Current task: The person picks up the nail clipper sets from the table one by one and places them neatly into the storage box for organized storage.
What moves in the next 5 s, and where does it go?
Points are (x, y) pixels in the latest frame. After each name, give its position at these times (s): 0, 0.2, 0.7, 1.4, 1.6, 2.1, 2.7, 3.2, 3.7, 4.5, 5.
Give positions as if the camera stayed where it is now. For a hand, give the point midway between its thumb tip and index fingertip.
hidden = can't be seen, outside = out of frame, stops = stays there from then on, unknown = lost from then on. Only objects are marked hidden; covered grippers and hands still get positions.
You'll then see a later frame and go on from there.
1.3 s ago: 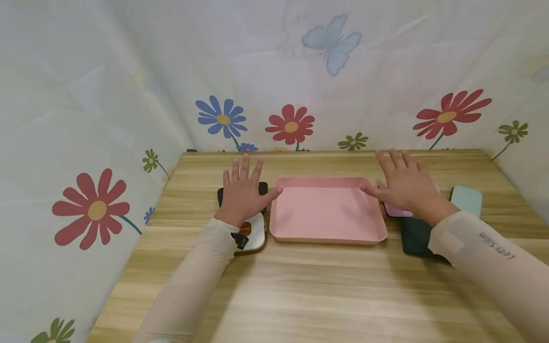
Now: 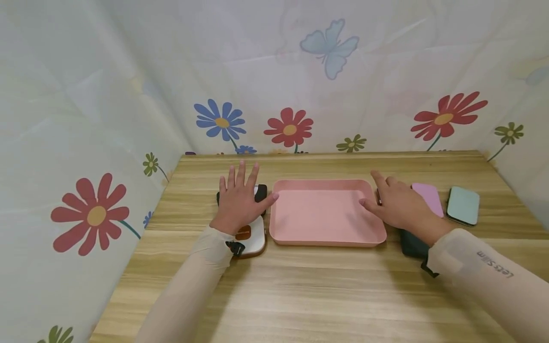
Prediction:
white nail clipper case with brown label: (249, 236) (249, 236) (249, 236) (249, 236) (249, 236) (249, 236) (249, 236) (246, 234) (246, 234) (244, 231) (248, 223)
right hand: (367, 186) (367, 190) (370, 201) stops

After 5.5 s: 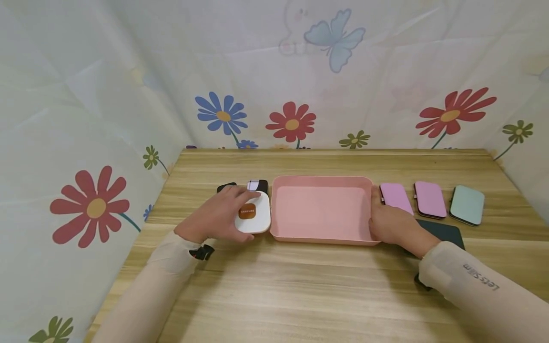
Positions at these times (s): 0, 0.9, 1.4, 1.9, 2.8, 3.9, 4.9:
white nail clipper case with brown label: (250, 212) (277, 199) (290, 196) (296, 196) stops
left hand: (262, 215) (289, 200) (301, 197) (306, 198) (306, 205) (304, 203) (268, 194)

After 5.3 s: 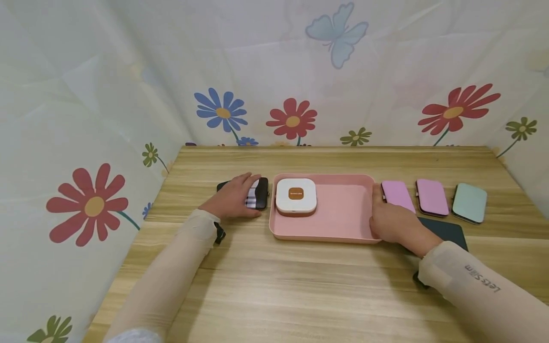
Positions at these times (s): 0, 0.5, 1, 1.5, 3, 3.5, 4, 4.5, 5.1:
plaid and black nail clipper case: (256, 192) (257, 193) (256, 193) (257, 196) (283, 188) (305, 186) (327, 186) (337, 192) (341, 200)
left hand: (266, 193) (269, 194) (269, 195) (268, 197) (293, 190) (316, 188) (335, 188) (344, 194) (348, 203)

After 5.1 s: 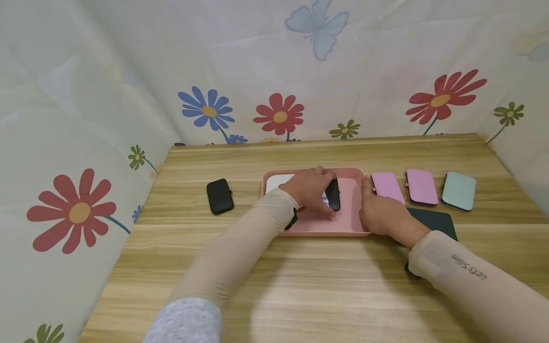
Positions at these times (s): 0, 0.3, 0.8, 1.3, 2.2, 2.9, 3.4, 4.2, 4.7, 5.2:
plaid and black nail clipper case: (329, 194) (329, 197) (327, 194) (326, 194) (322, 194) (316, 197) stops
left hand: (337, 197) (335, 201) (334, 200) (332, 197) (328, 197) (319, 190) (299, 190) (261, 186) (239, 191) (237, 193)

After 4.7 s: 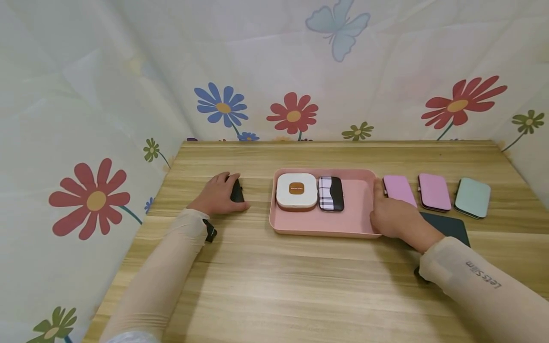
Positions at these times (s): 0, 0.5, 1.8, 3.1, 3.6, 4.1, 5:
black nail clipper case: (234, 191) (234, 192) (246, 193) (303, 185) (323, 186) (343, 186) (358, 192)
left hand: (250, 188) (248, 190) (259, 191) (314, 185) (334, 187) (351, 185) (365, 191)

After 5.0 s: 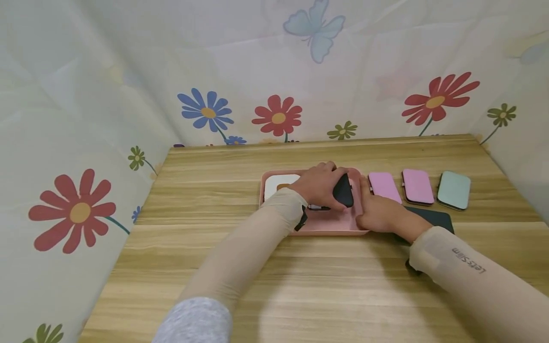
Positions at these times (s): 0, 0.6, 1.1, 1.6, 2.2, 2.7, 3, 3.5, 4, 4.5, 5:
black nail clipper case: (342, 191) (351, 193) (352, 196) (350, 196) (347, 194) stops
left hand: (350, 189) (359, 194) (360, 197) (357, 197) (355, 191) (343, 183) (324, 181) (304, 177) (283, 183) (273, 188) (269, 190)

